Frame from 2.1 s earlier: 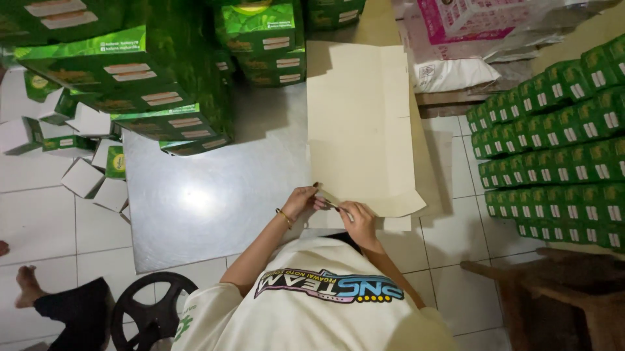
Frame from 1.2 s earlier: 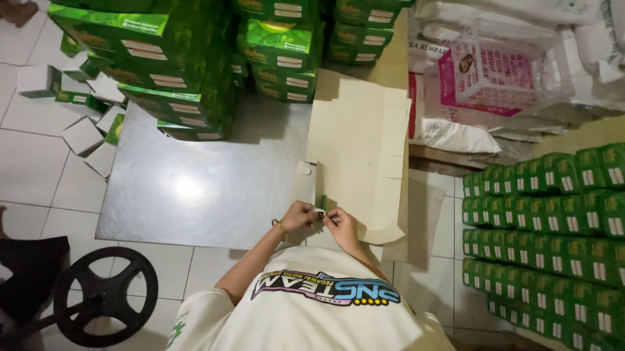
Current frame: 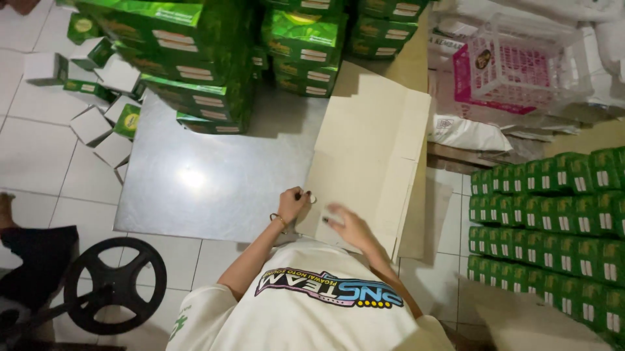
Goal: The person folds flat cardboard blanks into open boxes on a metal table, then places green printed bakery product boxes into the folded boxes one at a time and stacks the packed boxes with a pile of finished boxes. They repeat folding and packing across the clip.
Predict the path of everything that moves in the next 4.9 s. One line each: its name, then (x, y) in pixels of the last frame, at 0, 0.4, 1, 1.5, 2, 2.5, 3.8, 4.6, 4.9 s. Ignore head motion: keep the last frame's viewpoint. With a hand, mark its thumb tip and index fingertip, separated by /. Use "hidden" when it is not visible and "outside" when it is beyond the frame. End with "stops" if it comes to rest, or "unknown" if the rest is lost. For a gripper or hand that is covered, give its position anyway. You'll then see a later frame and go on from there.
flat cream cardboard blank: (366, 156) (359, 159) (328, 160) stops
green printed folding box with cream inside: hidden hidden hidden (342, 180) (369, 173) (390, 147) (367, 149) (368, 138) (375, 150)
left hand: (307, 193)/(303, 198) (266, 188)/(263, 181) (188, 192)/(177, 183) (204, 180)/(193, 170) (235, 180)/(226, 167) (249, 178)/(242, 164) (318, 195)/(307, 196) (338, 213)/(336, 218) (336, 217)/(332, 222)
right hand: (329, 222)/(330, 208) (323, 188)/(331, 168) (283, 196)/(279, 174) (275, 191)/(276, 167) (317, 196)/(329, 179) (382, 175)/(379, 170) (314, 230)/(326, 198) (349, 219)/(351, 219) (346, 224)/(348, 218)

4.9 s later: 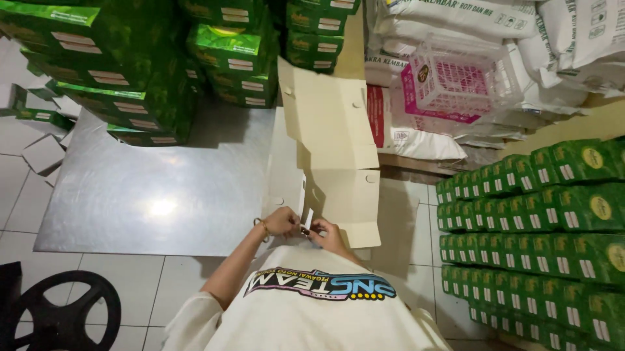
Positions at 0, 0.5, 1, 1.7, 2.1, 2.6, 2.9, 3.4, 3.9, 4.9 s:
green printed folding box with cream inside: (332, 156) (355, 179) (334, 154) (324, 152) (326, 154) (323, 154) (324, 151) (323, 155) (322, 152) (309, 154)
left hand: (299, 226)/(295, 231) (304, 217)/(300, 224) (290, 213)/(291, 219) (288, 211)/(285, 218) (290, 211)/(282, 218) (287, 212)/(288, 214) (291, 210)/(289, 213) (290, 213)/(288, 217) (282, 205)/(278, 209) (316, 224)/(311, 227)
right hand: (309, 231)/(311, 225) (310, 226)/(311, 222) (301, 216)/(300, 208) (298, 221)/(297, 213) (298, 220)/(298, 212) (299, 220)/(299, 212) (293, 223)/(293, 218) (297, 217)/(294, 211) (357, 200)/(366, 189) (321, 224)/(316, 225)

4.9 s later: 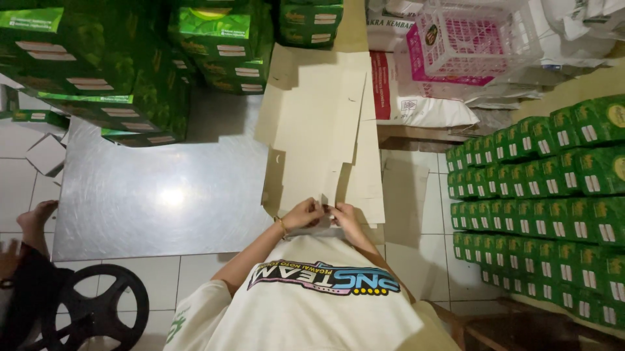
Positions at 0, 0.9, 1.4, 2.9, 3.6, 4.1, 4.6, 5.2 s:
green printed folding box with cream inside: (311, 137) (313, 136) (313, 137) (307, 138) (314, 145) (315, 161) (320, 158) (319, 151)
left hand: (324, 208)/(319, 211) (327, 204)/(321, 208) (326, 206)/(321, 210) (323, 210)/(315, 212) (326, 172)/(325, 162) (332, 193)/(335, 172) (337, 194)/(340, 175) (331, 189)/(335, 176)
right hand: (328, 208)/(324, 209) (333, 206)/(332, 203) (328, 211)/(325, 209) (326, 173)/(339, 151) (343, 183)/(339, 187) stops

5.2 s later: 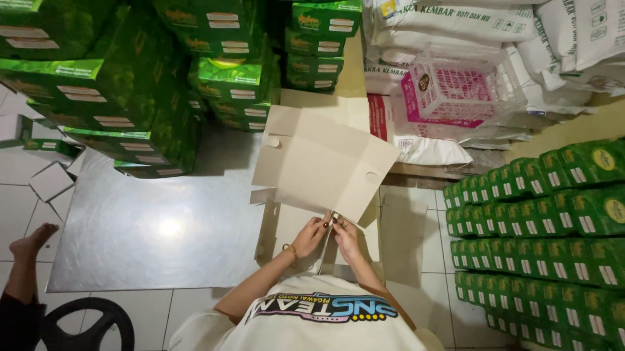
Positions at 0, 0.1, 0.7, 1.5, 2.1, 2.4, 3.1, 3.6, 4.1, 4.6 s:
green printed folding box with cream inside: (314, 190) (315, 190) (330, 192) (384, 200) (353, 194) (346, 189) (345, 190) stops
left hand: (326, 227)/(329, 214) (328, 226)/(331, 213) (282, 206)/(258, 183) (320, 236)/(322, 214) (304, 215)/(300, 217) (306, 213)/(303, 216) (303, 207)/(300, 214) (310, 210)/(302, 214) (305, 212)/(299, 214) (304, 212)/(299, 210)
right hand: (336, 222)/(334, 221) (335, 221)/(333, 223) (337, 222)/(338, 212) (353, 197)/(353, 196) (314, 215)/(314, 213) (312, 219)/(312, 213) (308, 217)/(309, 212) (311, 214)/(311, 211) (313, 216)/(314, 211) (412, 205)/(435, 201)

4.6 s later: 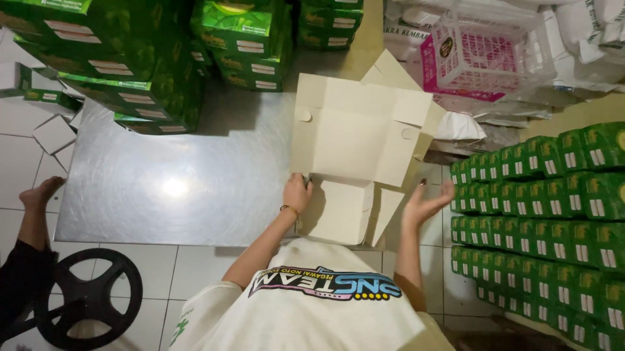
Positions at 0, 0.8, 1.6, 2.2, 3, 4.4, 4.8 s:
flat cream cardboard blank: (389, 76) (332, 75) (309, 109) stops
green printed folding box with cream inside: (350, 161) (324, 160) (325, 150) (330, 162) (340, 172) (336, 173) (335, 171)
left hand: (310, 181)/(305, 180) (286, 180)/(287, 175) (278, 112)/(263, 91) (277, 155)/(278, 155) (294, 158)/(293, 156) (291, 169)/(294, 162) (291, 171)/(294, 165)
right hand: (424, 183)/(449, 181) (355, 160)/(357, 154) (366, 151)/(378, 137) (290, 134)/(299, 134) (321, 168)/(327, 158) (308, 183)/(316, 174) (308, 180)/(311, 176)

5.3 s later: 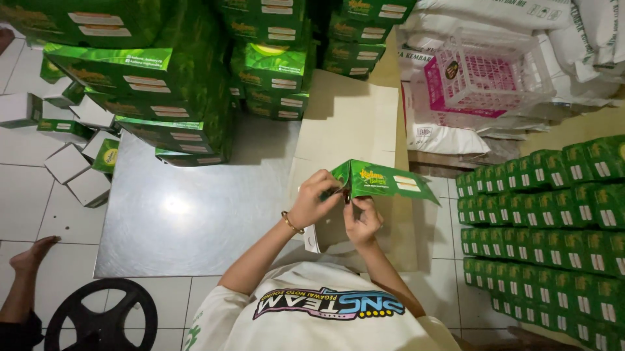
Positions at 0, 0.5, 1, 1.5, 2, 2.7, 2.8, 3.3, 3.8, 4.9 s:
green printed folding box with cream inside: (366, 195) (361, 204) (361, 202) (361, 204) (354, 202) (358, 197) (358, 195) (359, 197) (351, 205) (309, 166)
left hand: (339, 195)/(339, 186) (345, 195)/(347, 186) (336, 196)/(340, 186) (325, 200)/(327, 192) (322, 197)/(322, 190) (326, 196)/(326, 189) (327, 196)/(328, 188) (327, 202)/(320, 179) (309, 186)/(308, 183) (310, 183)/(311, 178)
right hand: (348, 202)/(354, 199) (345, 210)/(365, 187) (345, 206)/(356, 193) (335, 211)/(344, 197) (337, 207)/(340, 201) (339, 207)/(344, 203) (336, 207)/(341, 203) (326, 198)/(334, 187) (324, 186)/(322, 179) (358, 194)/(363, 188)

